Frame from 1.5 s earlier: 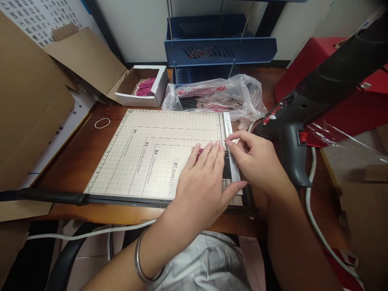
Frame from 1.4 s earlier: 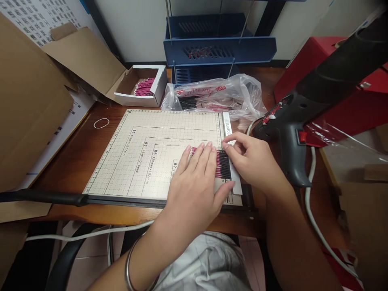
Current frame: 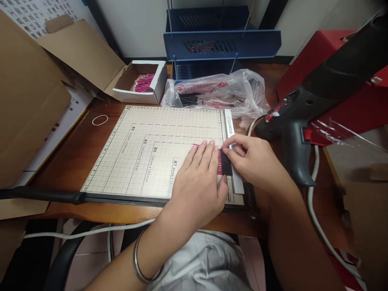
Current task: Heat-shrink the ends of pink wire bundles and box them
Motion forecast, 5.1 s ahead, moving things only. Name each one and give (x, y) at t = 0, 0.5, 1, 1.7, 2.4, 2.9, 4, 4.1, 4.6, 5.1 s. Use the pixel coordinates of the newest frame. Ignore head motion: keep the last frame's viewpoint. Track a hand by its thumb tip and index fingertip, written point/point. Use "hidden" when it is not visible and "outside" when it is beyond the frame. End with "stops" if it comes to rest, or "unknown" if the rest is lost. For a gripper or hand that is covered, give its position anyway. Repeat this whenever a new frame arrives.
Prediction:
bundle of pink wires with black sleeves: (218, 160) (218, 161) (219, 162) (218, 162) (218, 162) (208, 161) (201, 159) stops
left hand: (225, 175)/(218, 148) (224, 174)/(218, 148) (224, 174)/(218, 148) (224, 174)/(218, 148) (224, 175)/(218, 148) (207, 178)/(200, 144) (194, 145)/(197, 147) (196, 145)/(199, 150) (202, 165)/(208, 156) (197, 166)/(199, 159)
right hand: (227, 151)/(224, 152) (226, 152)/(224, 154) (228, 153)/(226, 152) (232, 174)/(230, 177) (235, 172)/(234, 174) (234, 168)/(234, 162) (193, 171)/(210, 146) (193, 171)/(210, 146) (196, 173)/(211, 146) (200, 172)/(211, 147)

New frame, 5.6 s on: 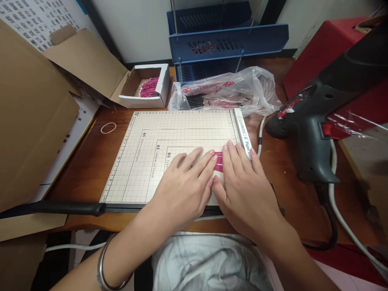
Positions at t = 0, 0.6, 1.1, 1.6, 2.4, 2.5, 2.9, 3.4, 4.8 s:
bundle of pink wires with black sleeves: (219, 162) (218, 162) (219, 162) (220, 163) (219, 163) (218, 163) (218, 163) (218, 163) (229, 164)
left hand: (214, 179)/(218, 158) (214, 189)/(218, 165) (214, 191)/(219, 163) (216, 191)/(221, 162) (212, 180)/(214, 161) (212, 180)/(214, 160) (211, 179)/(213, 161) (213, 176)/(215, 161) (234, 187)/(226, 156)
right hand: (217, 175)/(223, 147) (219, 176)/(223, 149) (219, 176)/(222, 149) (219, 176)/(222, 149) (219, 176)/(223, 148) (220, 176)/(223, 149) (219, 176)/(223, 149) (218, 177)/(223, 149) (260, 166)/(264, 136)

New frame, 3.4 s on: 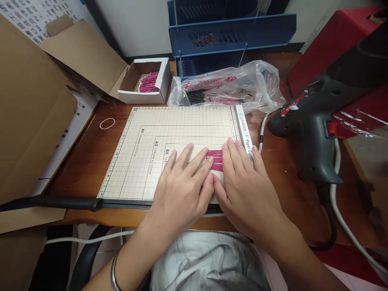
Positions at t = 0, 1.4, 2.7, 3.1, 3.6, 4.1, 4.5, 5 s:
bundle of pink wires with black sleeves: (217, 160) (228, 162) (232, 161) stops
left hand: (211, 174)/(214, 158) (232, 185)/(225, 154) (238, 188)/(231, 154) stops
right hand: (216, 175)/(222, 146) (260, 165)/(265, 133) (246, 163)/(249, 144) (253, 168)/(248, 148) (248, 169)/(247, 151) (253, 163)/(242, 156) (246, 163)/(246, 156) (249, 160)/(244, 156)

